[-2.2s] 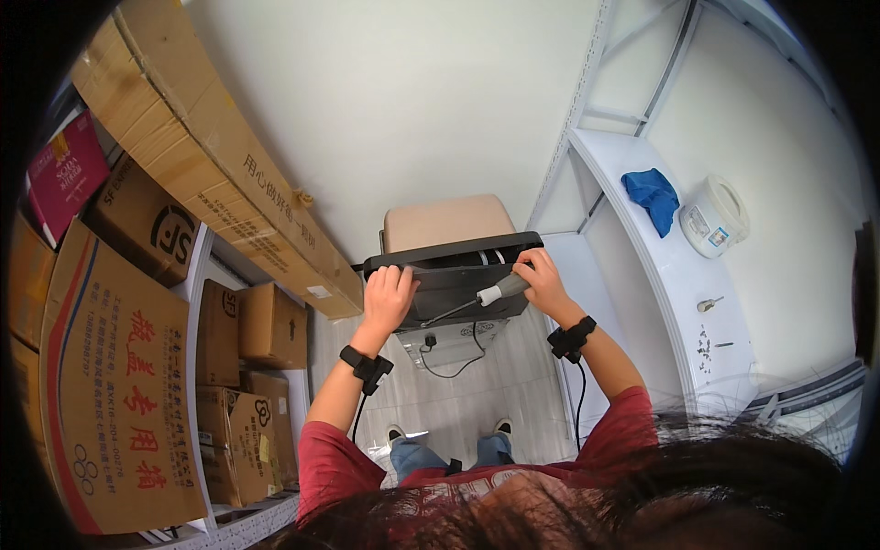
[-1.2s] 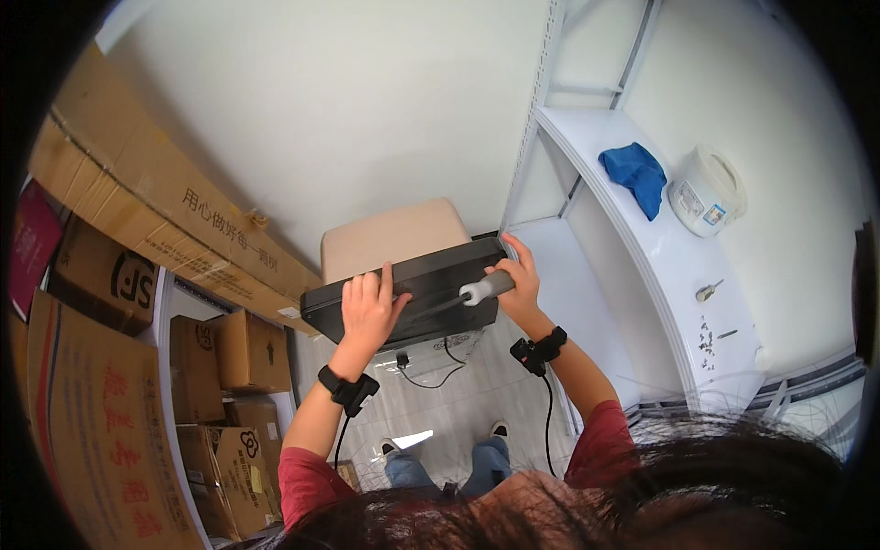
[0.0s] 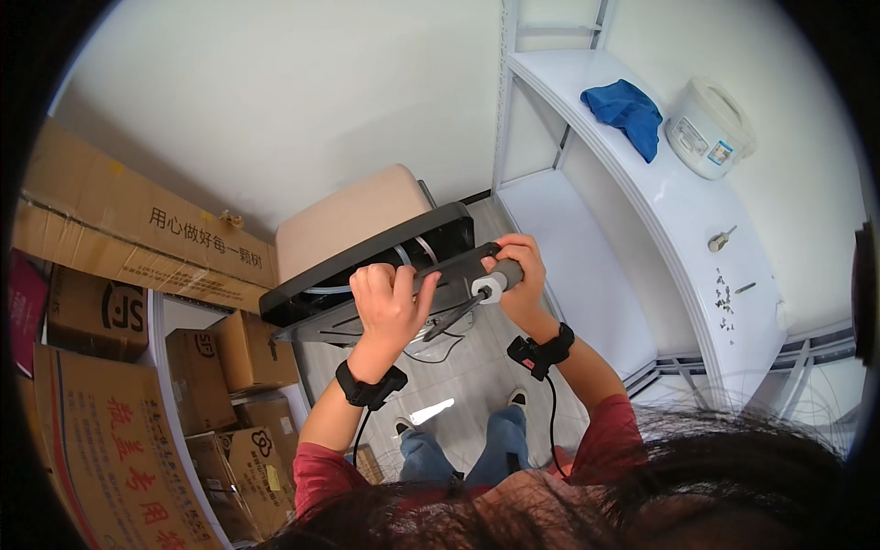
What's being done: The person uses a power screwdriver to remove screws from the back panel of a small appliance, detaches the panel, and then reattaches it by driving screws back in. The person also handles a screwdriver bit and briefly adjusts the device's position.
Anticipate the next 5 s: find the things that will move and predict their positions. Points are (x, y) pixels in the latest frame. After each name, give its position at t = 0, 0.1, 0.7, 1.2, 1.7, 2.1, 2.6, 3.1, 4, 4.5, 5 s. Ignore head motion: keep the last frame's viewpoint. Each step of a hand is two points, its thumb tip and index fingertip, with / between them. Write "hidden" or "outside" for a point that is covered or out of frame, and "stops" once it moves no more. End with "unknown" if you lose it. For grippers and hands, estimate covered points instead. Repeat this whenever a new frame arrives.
black appliance back panel: (399, 302) (400, 306) (387, 298) (369, 331) (377, 332) (446, 317) (647, 340) (647, 393) (661, 377) (658, 375) (508, 360)
large gray-handled screwdriver: (487, 289) (481, 287) (480, 247) (417, 325) (420, 271) (555, 225) (751, 317) (728, 362) stops
left hand: (432, 273)/(410, 277) (429, 271)/(407, 276) (423, 261)/(403, 259) (434, 290)/(414, 284) (369, 327)/(339, 329) (429, 316)/(402, 320) (640, 319)/(632, 308) (667, 378)/(669, 358) (676, 368)/(676, 350) (668, 363)/(666, 347) (504, 367)/(485, 365)
right hand: (481, 257)/(496, 253) (479, 257)/(494, 252) (470, 249)/(482, 235) (453, 278)/(448, 275) (453, 273)/(460, 258) (568, 274)/(594, 265) (727, 353)/(735, 355) (717, 392)/(729, 385) (707, 387)/(728, 368) (687, 382)/(703, 360) (520, 359)/(518, 343)

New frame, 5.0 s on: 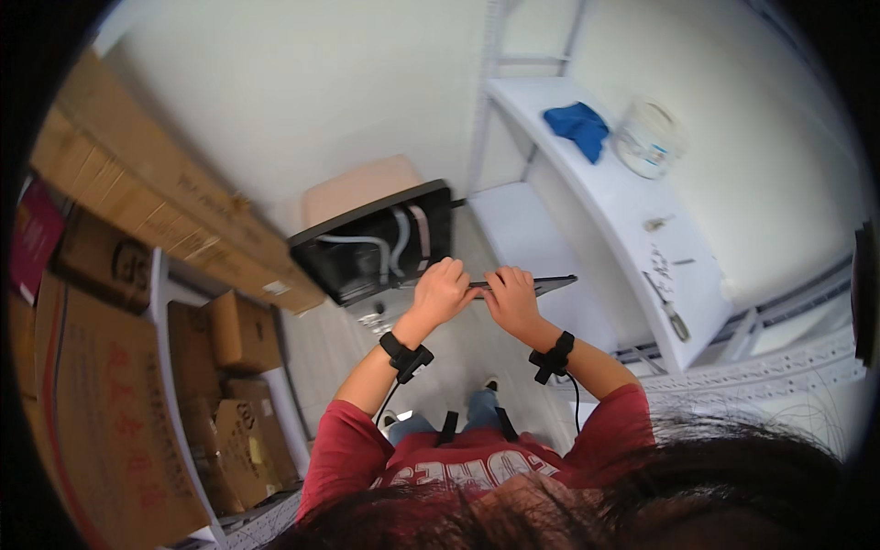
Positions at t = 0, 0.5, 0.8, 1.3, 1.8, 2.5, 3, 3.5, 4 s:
black appliance back panel: (480, 286) (355, 271) (354, 261) (357, 256) (367, 256) stops
left hand: (477, 290)/(462, 285) (318, 282)/(276, 266) (328, 274)/(295, 256) (330, 273)/(294, 260) (339, 274)/(303, 259) (338, 265)/(299, 246) (342, 265)/(302, 247) (338, 258)/(306, 250) (353, 254)/(325, 228)
right hand: (489, 291)/(487, 275) (381, 253)/(379, 242) (388, 233)/(384, 223) (390, 226)/(381, 217) (394, 232)/(384, 224) (399, 230)/(393, 223) (395, 230)/(391, 223) (396, 234)/(391, 217) (393, 235)/(395, 205)

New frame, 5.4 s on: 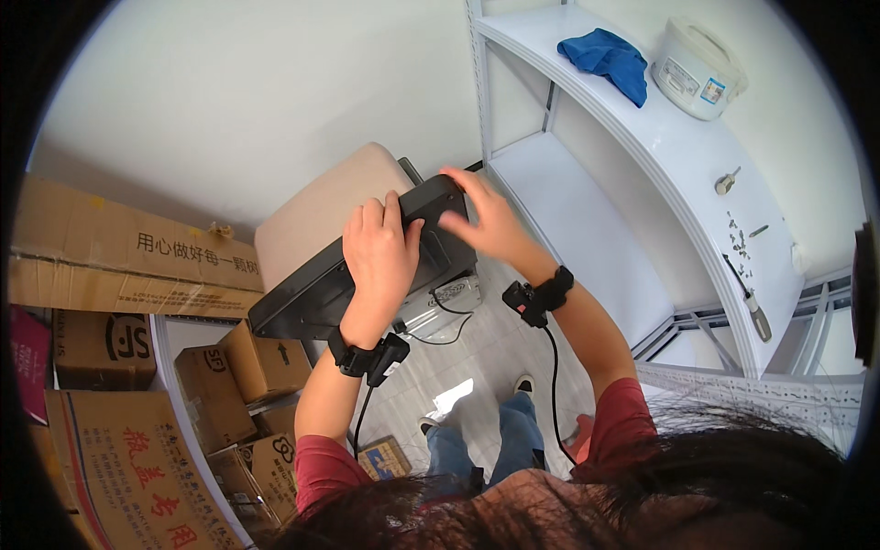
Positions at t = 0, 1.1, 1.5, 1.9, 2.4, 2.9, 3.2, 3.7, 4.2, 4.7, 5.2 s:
black appliance back panel: (369, 275) (386, 280) stops
left hand: (415, 222)/(392, 193) (411, 324)/(409, 306) (370, 355)/(367, 348) (353, 432)/(350, 423) (357, 455)/(359, 449) (362, 447)/(368, 444) (381, 447)/(384, 442) (433, 442)/(437, 438) (516, 441)/(520, 437) (525, 454)/(531, 450) (497, 476)/(503, 473)
right hand: (445, 218)/(449, 170) (438, 317)/(420, 298) (426, 344)/(412, 332) (412, 398)/(402, 393) (394, 447)/(388, 440) (401, 445)/(398, 438) (412, 456)/(409, 449) (433, 456)/(428, 447) (517, 450)/(515, 441) (532, 464)/(531, 460) (505, 484)/(502, 482)

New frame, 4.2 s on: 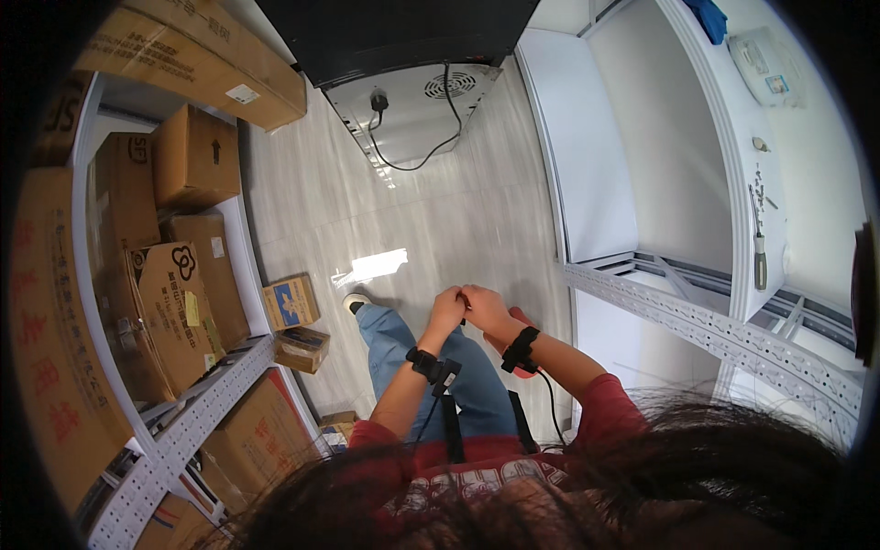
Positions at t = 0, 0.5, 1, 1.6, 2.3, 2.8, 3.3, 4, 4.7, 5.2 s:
large gray-handled screwdriver: (759, 243) (759, 243) (759, 243) (759, 243) (759, 243) (759, 243) (759, 243) (742, 236) (756, 239) (757, 242)
left hand: (460, 294)/(465, 293) (466, 314)/(473, 312) (429, 332)/(437, 330) (403, 336)/(412, 331) (504, 321)/(497, 312) (675, 240)/(663, 231) (708, 198)/(701, 196) (716, 153)/(713, 154) (725, 175)/(727, 180) (734, 187)/(733, 184)
right hand: (460, 305)/(460, 293) (476, 326)/(476, 320) (440, 342)/(437, 339) (414, 353)/(412, 351) (518, 350)/(523, 347) (685, 261)/(689, 262) (724, 257)/(735, 253) (728, 244)/(734, 243) (740, 246)/(746, 244) (741, 247)/(748, 246)

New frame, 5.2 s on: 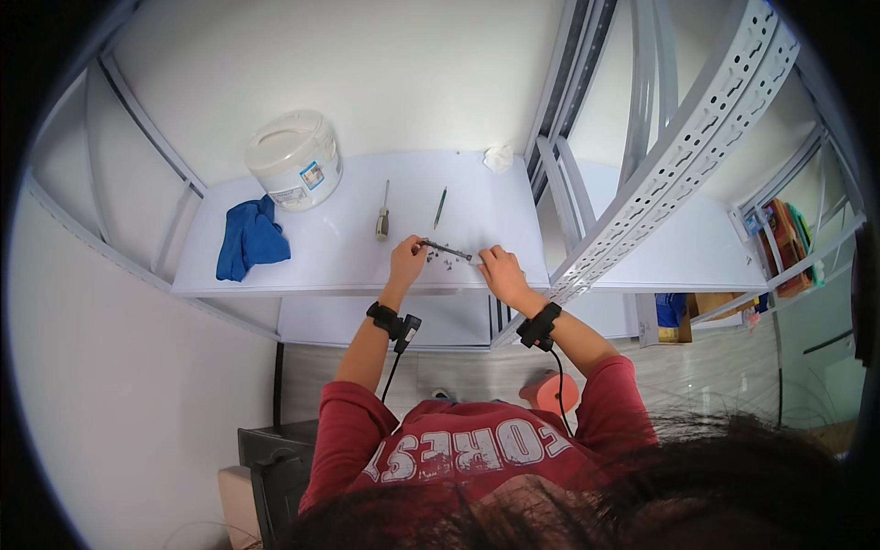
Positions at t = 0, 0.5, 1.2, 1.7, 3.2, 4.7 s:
large gray-handled screwdriver: (476, 258) (481, 263) (489, 292) (483, 355) (459, 505) (461, 506)
left hand: (425, 249)/(422, 245) (412, 257)/(410, 246) (423, 289)/(424, 281) (395, 375)/(416, 376) (407, 533)/(414, 520) (410, 530)/(412, 521)
right hand: (481, 267)/(480, 256) (486, 270)/(487, 261) (493, 296)/(492, 287) (486, 353)/(480, 347) (461, 494)/(456, 489) (462, 495)/(459, 490)

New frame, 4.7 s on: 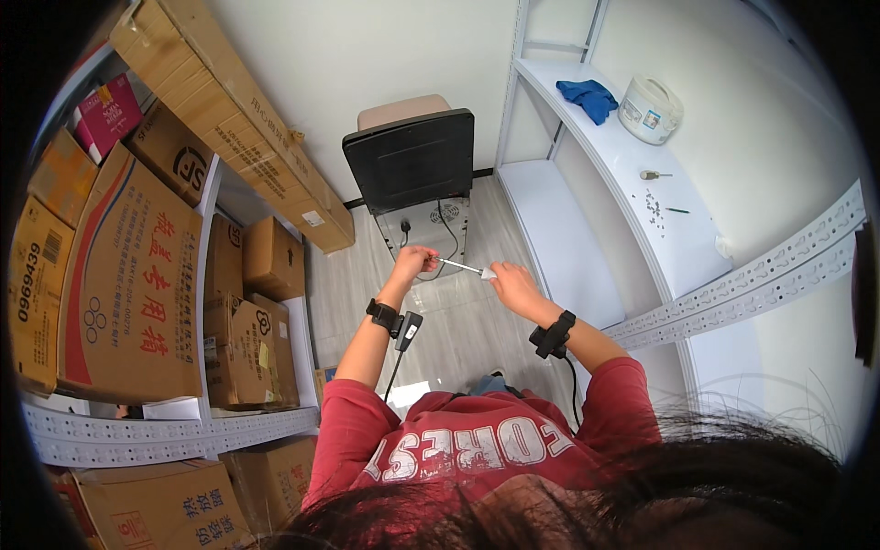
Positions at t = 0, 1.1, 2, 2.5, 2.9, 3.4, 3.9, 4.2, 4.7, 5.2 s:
large gray-handled screwdriver: (487, 274) (486, 279) (483, 282) (474, 296) (450, 310) (429, 294) (418, 242) (407, 231) (397, 223) (398, 213)
left hand: (425, 253)/(436, 254) (430, 250)/(437, 257) (429, 253)/(437, 262) (420, 258)/(431, 269) (397, 275)/(410, 281) (381, 263)/(390, 267) (378, 214)/(379, 226) (374, 196)/(373, 208) (370, 191)/(374, 194) (361, 180)/(357, 180)
right hand: (492, 280)/(495, 275) (490, 286)/(494, 280) (489, 289)/(494, 282) (477, 301)/(485, 298) (453, 315)/(461, 310) (432, 300)/(438, 295) (420, 246)/(426, 243) (408, 235)/(415, 231) (397, 229)/(405, 224) (398, 217)/(405, 215)

